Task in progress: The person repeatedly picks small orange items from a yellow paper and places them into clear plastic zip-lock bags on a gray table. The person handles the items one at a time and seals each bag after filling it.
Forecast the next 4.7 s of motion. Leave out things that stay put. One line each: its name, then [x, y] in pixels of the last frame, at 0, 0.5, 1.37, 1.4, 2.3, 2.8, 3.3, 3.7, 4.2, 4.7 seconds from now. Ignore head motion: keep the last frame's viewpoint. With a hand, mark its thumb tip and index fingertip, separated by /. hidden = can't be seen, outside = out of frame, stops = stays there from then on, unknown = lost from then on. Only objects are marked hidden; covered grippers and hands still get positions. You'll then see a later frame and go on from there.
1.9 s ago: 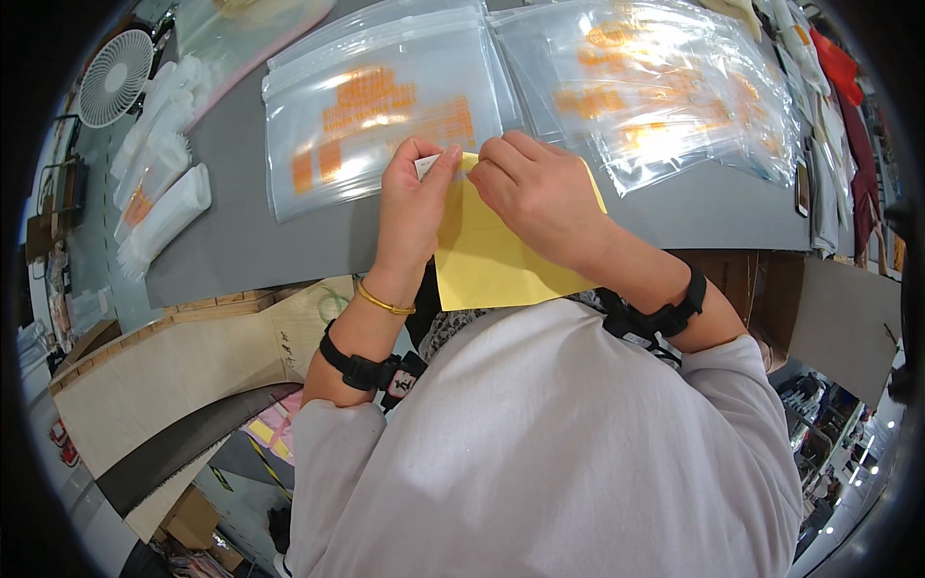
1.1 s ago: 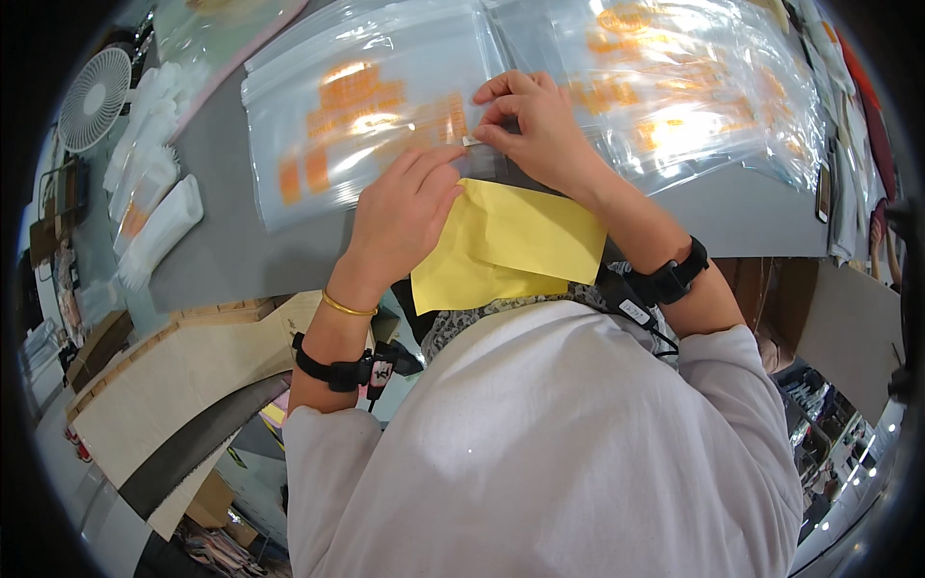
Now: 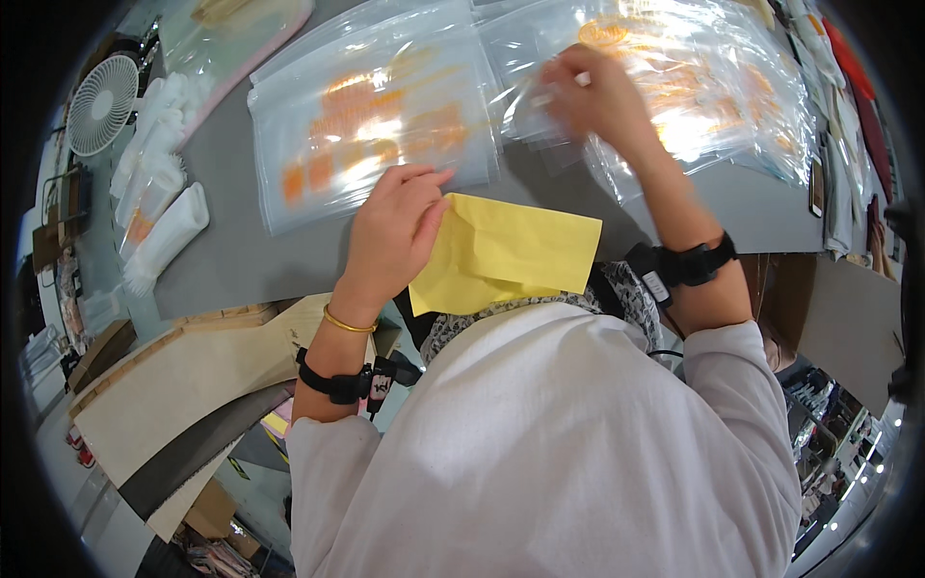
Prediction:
yellow backing sheet: [502, 253] [516, 205] [509, 241] [512, 240] [521, 236] [522, 239] [523, 238] [521, 242] [520, 240] [537, 224]
clear zip bag with orange print: [614, 87] [639, 90] [639, 90] [639, 90] [639, 90] [639, 90] [639, 90] [639, 90] hidden hidden
clear zip bag with orange print: [371, 130] [371, 130] [371, 130] [371, 130] [371, 130] [371, 130] [371, 130] [367, 127] [621, 88] [624, 84]
small white sticker: hidden [447, 145] [494, 145] [480, 161] [487, 159] [473, 129] [472, 130] hidden hidden hidden
small white sticker: hidden hidden hidden hidden hidden hidden hidden hidden [452, 197] [477, 160]
left hand: [441, 201]/[435, 196] [424, 127]/[444, 128] [444, 173]/[437, 179] [445, 173]/[439, 183] [457, 167]/[456, 184] [464, 183]/[464, 176] [471, 178]/[464, 174] [462, 186]/[459, 178] [440, 176]/[449, 195] [463, 152]/[480, 157]
right hand: [553, 71]/[552, 77] [482, 145]/[483, 117] [492, 151]/[496, 141] [485, 160]/[489, 150] [489, 150]/[497, 146] [484, 121]/[492, 120] [489, 112]/[511, 104] [479, 78]/[497, 78] [643, 19]/[654, 18] [497, 163]/[510, 146]

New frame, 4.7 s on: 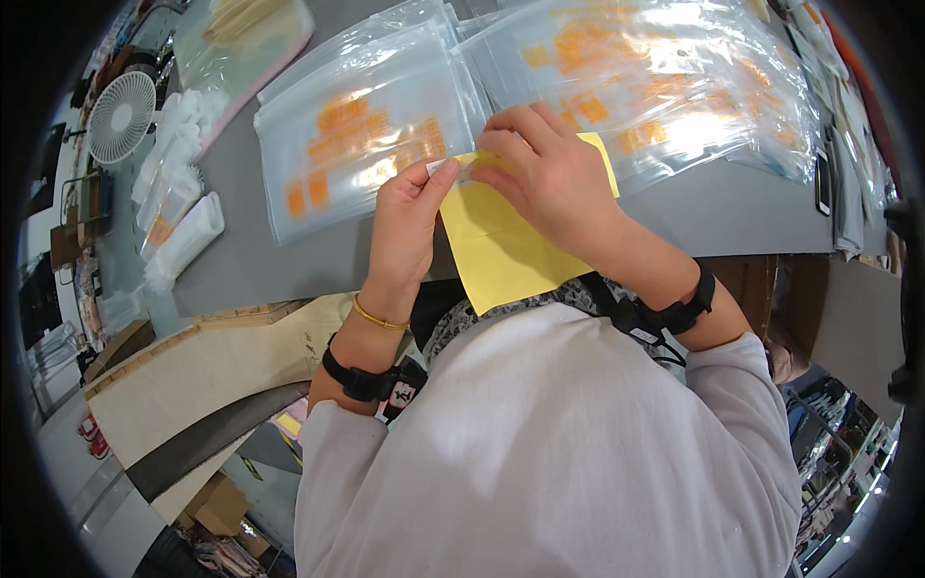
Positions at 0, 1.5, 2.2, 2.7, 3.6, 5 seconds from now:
yellow backing sheet: [523, 228] [499, 250] [495, 248] [497, 250] [508, 241] [497, 243]
clear zip bag with orange print: [364, 142] [364, 142] [365, 146] [601, 102] [602, 82] [602, 82]
small white sticker: [462, 169] [455, 142] hidden hidden hidden hidden
small white sticker: hidden hidden hidden hidden [450, 173] [453, 147]
left hand: [450, 162]/[468, 166] [453, 200]/[440, 193] [459, 205]/[447, 195] [445, 200]/[435, 198] [435, 155]/[445, 186] [454, 197]/[444, 192]
right hand: [482, 171]/[492, 154] [463, 135]/[471, 132] [460, 107]/[482, 100] [572, 34]/[577, 36] [461, 176]/[477, 170] [468, 121]/[490, 107]

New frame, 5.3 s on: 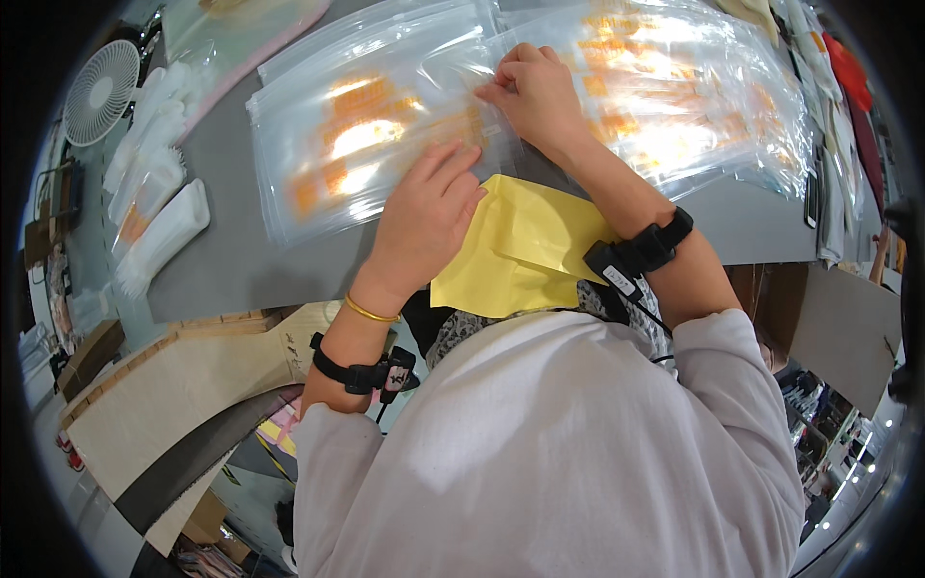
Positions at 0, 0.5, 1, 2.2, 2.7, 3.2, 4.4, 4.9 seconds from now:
yellow backing sheet: [520, 247] [523, 237] [547, 242] [532, 254] [530, 260] [543, 249] [567, 212] [553, 238]
clear zip bag with orange print: [373, 137] [607, 101] [643, 95] [643, 95] [643, 95] hidden hidden hidden
clear zip bag with orange print: hidden [382, 129] [382, 129] [382, 129] [390, 126] [662, 94] stops
small white sticker: hidden hidden [483, 146] [497, 148] [500, 158] hidden hidden hidden
small white sticker: hidden hidden hidden hidden hidden hidden [491, 142] [488, 179]
left hand: [480, 199]/[470, 189] [451, 180]/[447, 197] [460, 141]/[493, 151] [476, 206]/[489, 191] [476, 215]/[493, 196] [498, 201]/[510, 188] [488, 152]/[509, 149] [489, 193]/[484, 205]
right hand: [479, 93]/[500, 88] [649, 39]/[655, 28] [507, 157]/[504, 146] [509, 144]/[518, 145] [510, 163]/[517, 165] [557, 77]/[581, 74] [514, 147]/[524, 132] [502, 177]/[507, 175]

